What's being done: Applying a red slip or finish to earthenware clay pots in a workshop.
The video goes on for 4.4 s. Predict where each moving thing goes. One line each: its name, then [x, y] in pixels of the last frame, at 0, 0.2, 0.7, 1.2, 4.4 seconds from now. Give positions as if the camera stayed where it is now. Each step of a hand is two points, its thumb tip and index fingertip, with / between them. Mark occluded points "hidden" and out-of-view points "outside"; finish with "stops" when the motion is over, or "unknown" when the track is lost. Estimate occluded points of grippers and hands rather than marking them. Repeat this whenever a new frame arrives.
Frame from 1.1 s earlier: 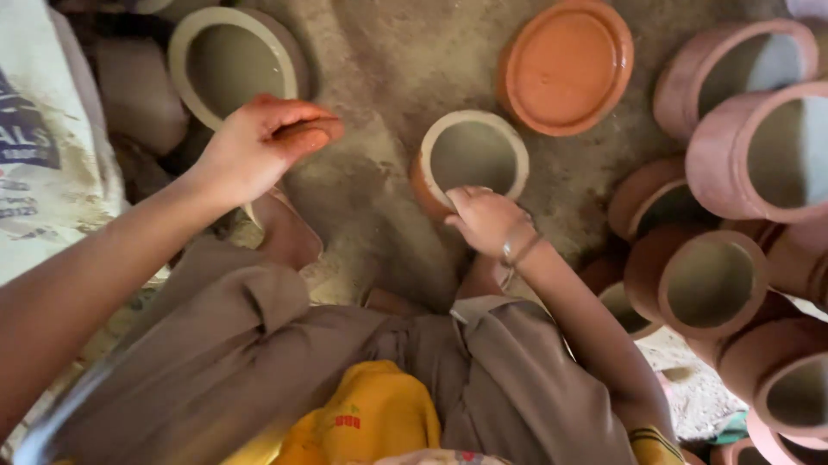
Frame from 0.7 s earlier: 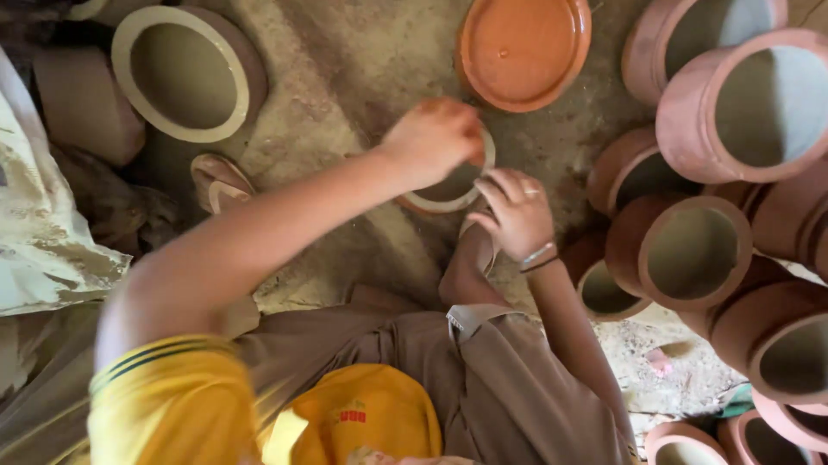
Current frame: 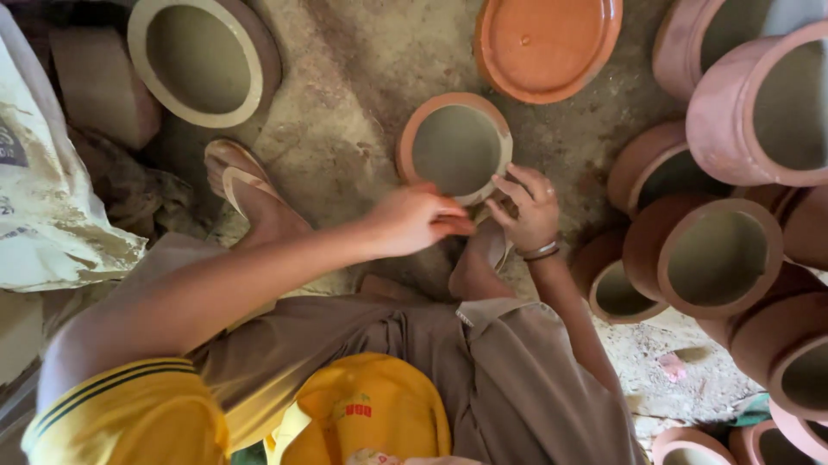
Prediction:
red slip-soaked cloth: [453, 225] [493, 141] [448, 213] [416, 135] [28, 258]
red-coated clay pot: [454, 150] [453, 155] [458, 153] [457, 156] [661, 155]
left hand: [461, 232]/[466, 225] [490, 152]/[509, 141] [428, 218]/[449, 213] [393, 149]/[415, 121] [24, 265]/[39, 251]
right hand: [487, 201]/[494, 178] [485, 201]/[520, 166] [485, 200]/[508, 167] [488, 200]/[511, 168] [686, 204]/[735, 171]

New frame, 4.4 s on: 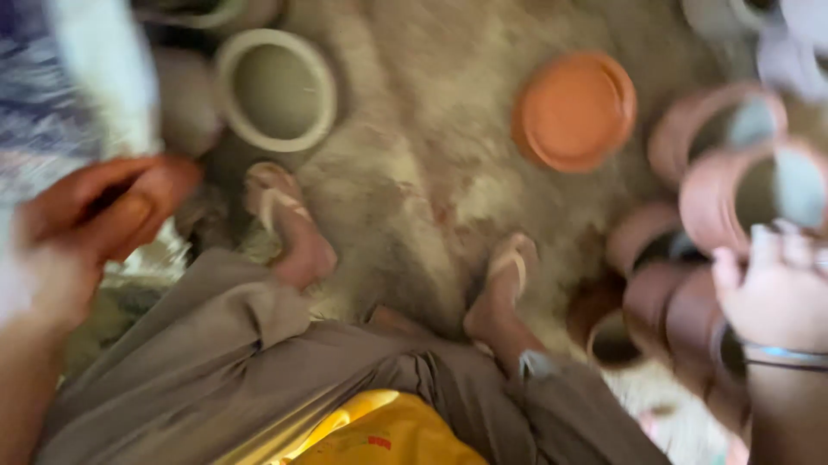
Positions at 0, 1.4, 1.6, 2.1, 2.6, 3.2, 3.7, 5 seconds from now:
red slip-soaked cloth: [149, 194] outside outside outside outside outside outside [161, 145]
red-coated clay pot: [754, 196] [555, 338] [555, 338] [555, 338] [555, 338] [555, 338] [555, 338] hidden
grey clay pot: [274, 90] [314, 138] [379, 131] [418, 147] [455, 138] [449, 150] [447, 137] [463, 153]
left hand: [147, 200]/[156, 190] outside outside outside outside outside outside [122, 159]/[131, 78]
right hand: [700, 247]/[737, 228] [317, 118]/[323, 119] [414, 89]/[397, 100] [458, 103]/[436, 117] [447, 115]/[472, 80] [441, 190]/[419, 134] [447, 186]/[425, 110] [446, 181]/[457, 145]

